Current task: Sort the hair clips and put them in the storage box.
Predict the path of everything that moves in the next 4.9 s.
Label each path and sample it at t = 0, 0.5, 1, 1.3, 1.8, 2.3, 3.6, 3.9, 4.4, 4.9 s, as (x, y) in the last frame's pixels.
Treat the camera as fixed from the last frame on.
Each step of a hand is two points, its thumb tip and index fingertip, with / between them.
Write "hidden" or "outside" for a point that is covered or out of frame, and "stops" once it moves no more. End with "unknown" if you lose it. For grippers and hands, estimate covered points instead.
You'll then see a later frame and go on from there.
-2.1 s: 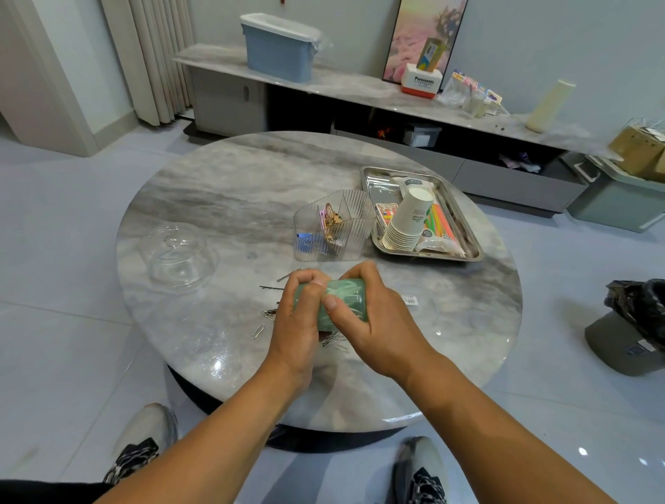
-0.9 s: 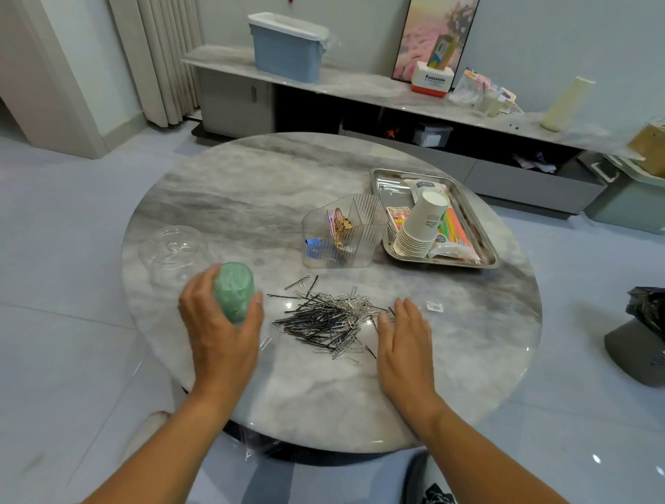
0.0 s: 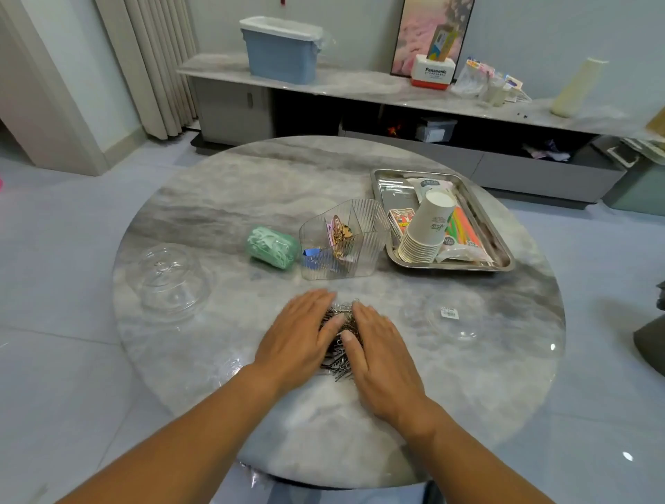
green translucent jar: (273, 247) (273, 247) (277, 254) (280, 251) (275, 270) stops
pile of bobby pins and paper clips: (338, 343) (342, 369) (334, 349) (334, 349) (334, 349) (352, 382) (351, 367) (326, 371) (311, 386) (324, 408)
left hand: (339, 314)/(337, 289) (348, 306)/(348, 280) (255, 268)/(280, 215) (278, 267)/(277, 234) (290, 291)/(270, 274) (358, 337)/(378, 328) (324, 343)/(322, 342) (300, 333)/(304, 332) (292, 347)/(297, 340) (270, 337)/(273, 324)
right hand: (348, 333)/(354, 301) (352, 331)/(335, 304) (360, 328)/(351, 305) (368, 325)/(358, 301) (367, 322)/(362, 296) (369, 327)/(361, 300) (384, 343)/(378, 324) (356, 357)/(343, 332) (331, 357)/(327, 330) (373, 345)/(368, 341)

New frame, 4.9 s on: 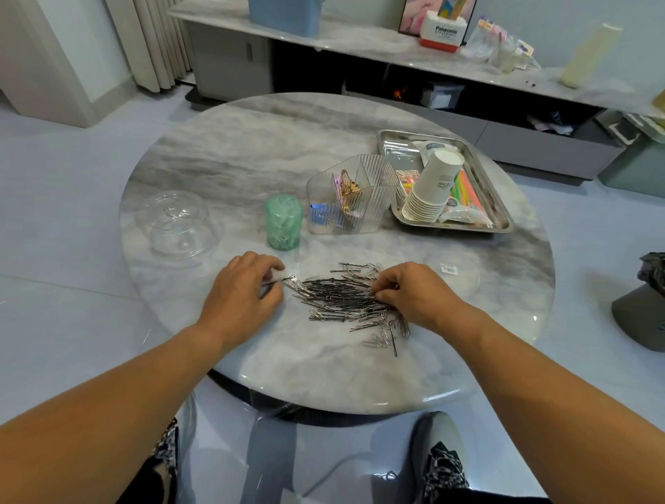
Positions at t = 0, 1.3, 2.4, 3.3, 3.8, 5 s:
bunch of black bobby pins: hidden (339, 257) (297, 264) (336, 276) (332, 277) (322, 284)
left hand: (279, 284)/(282, 272) (332, 243)/(350, 245) (260, 233)/(310, 246) (298, 236)/(351, 255) (298, 229)/(351, 252) (307, 244)/(341, 261)
right hand: (377, 295)/(372, 292) (338, 272)/(340, 271) (355, 304)/(358, 295) (352, 263)/(352, 265) (376, 247)/(367, 239) (373, 260)/(373, 268)

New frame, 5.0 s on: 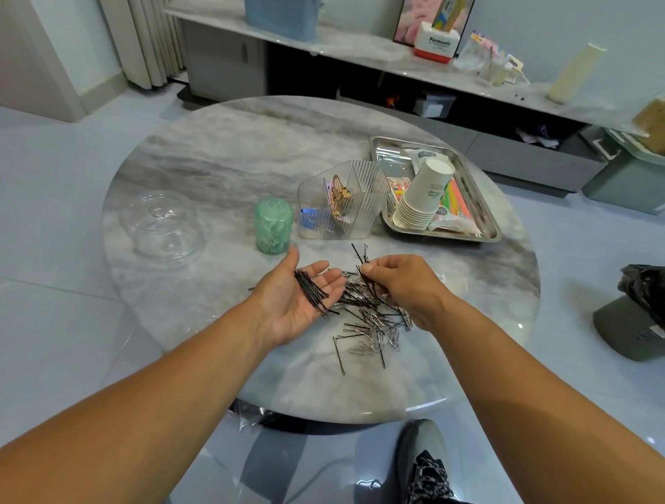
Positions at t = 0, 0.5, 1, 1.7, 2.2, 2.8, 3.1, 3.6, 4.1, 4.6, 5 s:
bunch of black bobby pins: (311, 290) (323, 290) (321, 289) (311, 282) (308, 271) (336, 254) (364, 238) (364, 166) hidden hidden hidden
left hand: (296, 248)/(331, 266) (344, 278)/(349, 271) (337, 271)/(344, 263) (319, 270)/(328, 261) (297, 243)/(311, 244) (309, 214)/(349, 224) (385, 220)/(402, 219) (369, 130)/(378, 161) (375, 111)/(367, 167) (307, 307)/(310, 281) (303, 294)/(302, 288)
right hand: (362, 267)/(363, 275) (341, 277)/(340, 280) (339, 273)/(344, 265) (380, 253)/(382, 259) (333, 288)/(337, 295) (373, 228)/(370, 213) (380, 210)/(382, 185) (416, 202)/(400, 222) (401, 219)/(383, 225) (335, 310)/(327, 288) (356, 310)/(356, 305)

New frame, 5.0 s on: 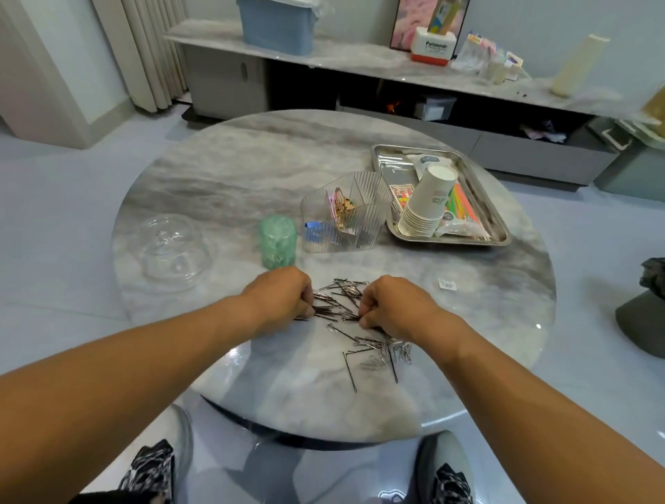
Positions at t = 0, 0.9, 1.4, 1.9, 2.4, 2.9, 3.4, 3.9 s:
bunch of black bobby pins: hidden (340, 287) (331, 271) (298, 270) (311, 290) (309, 264) (331, 256) (367, 193)
left hand: (311, 310)/(309, 304) (338, 294)/(346, 290) (332, 285)/(340, 281) (312, 298)/(301, 293) (307, 309)/(307, 303) (320, 276)/(309, 282) (341, 252)/(332, 258) (371, 186)/(377, 188)
right hand: (365, 324)/(365, 319) (340, 287)/(348, 287) (343, 275)/(341, 275) (318, 323)/(330, 293) (326, 315)/(330, 304) (343, 278)/(346, 279) (357, 245)/(354, 244) (380, 188)/(378, 193)

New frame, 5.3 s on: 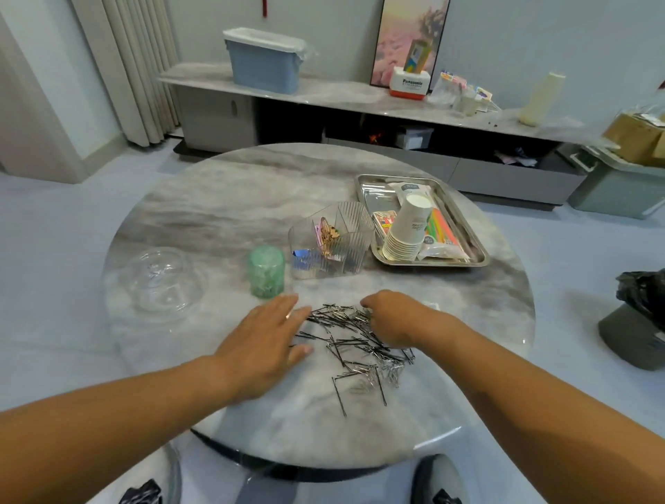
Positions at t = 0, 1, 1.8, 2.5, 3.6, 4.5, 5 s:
bunch of black bobby pins: hidden hidden hidden (355, 308) (283, 329) (256, 323) (260, 326)
left hand: (311, 341)/(310, 303) (345, 383)/(348, 333) (316, 321)/(321, 318) (334, 314)/(338, 306) (270, 306)/(296, 305) (239, 301)/(265, 295) (239, 303)/(268, 298)
right hand: (378, 316)/(360, 303) (364, 347)/(363, 315) (367, 338)/(367, 318) (354, 312)/(357, 317) (353, 329)/(358, 328) (336, 303)/(330, 296) (359, 299)/(360, 294)

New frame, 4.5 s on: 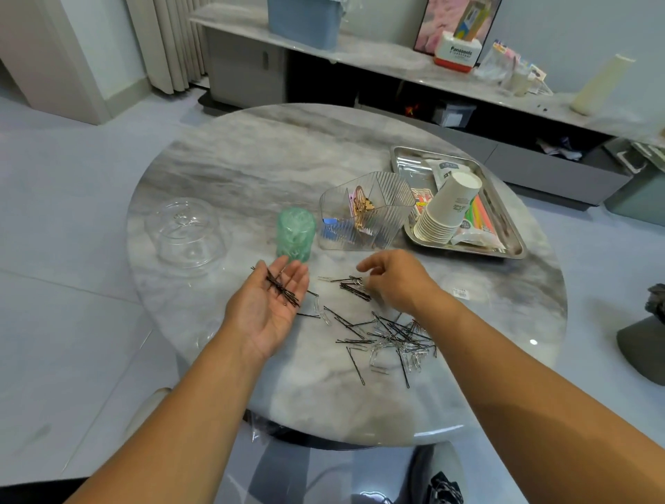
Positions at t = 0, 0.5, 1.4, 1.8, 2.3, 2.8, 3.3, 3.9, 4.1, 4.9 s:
bunch of black bobby pins: (281, 288) (284, 291) (304, 293) (312, 292) (318, 286) (241, 274) (247, 284) (247, 283) (250, 283) (244, 292)
left hand: (265, 263)/(292, 260) (265, 266)/(294, 265) (276, 262)/(316, 269) (283, 258)/(323, 268) (284, 257)/(332, 262) (209, 248)/(249, 247) (215, 258)/(256, 258) (216, 259)/(258, 258) (219, 259)/(259, 256) (246, 254)/(257, 265)
right hand: (364, 278)/(358, 270) (387, 276)/(389, 272) (355, 287)/(360, 278) (359, 263)/(364, 262) (326, 264)/(324, 266) (299, 297)/(294, 284) (327, 283)/(318, 285) (303, 269)/(299, 268) (280, 262)/(281, 253) (328, 290)/(341, 298)

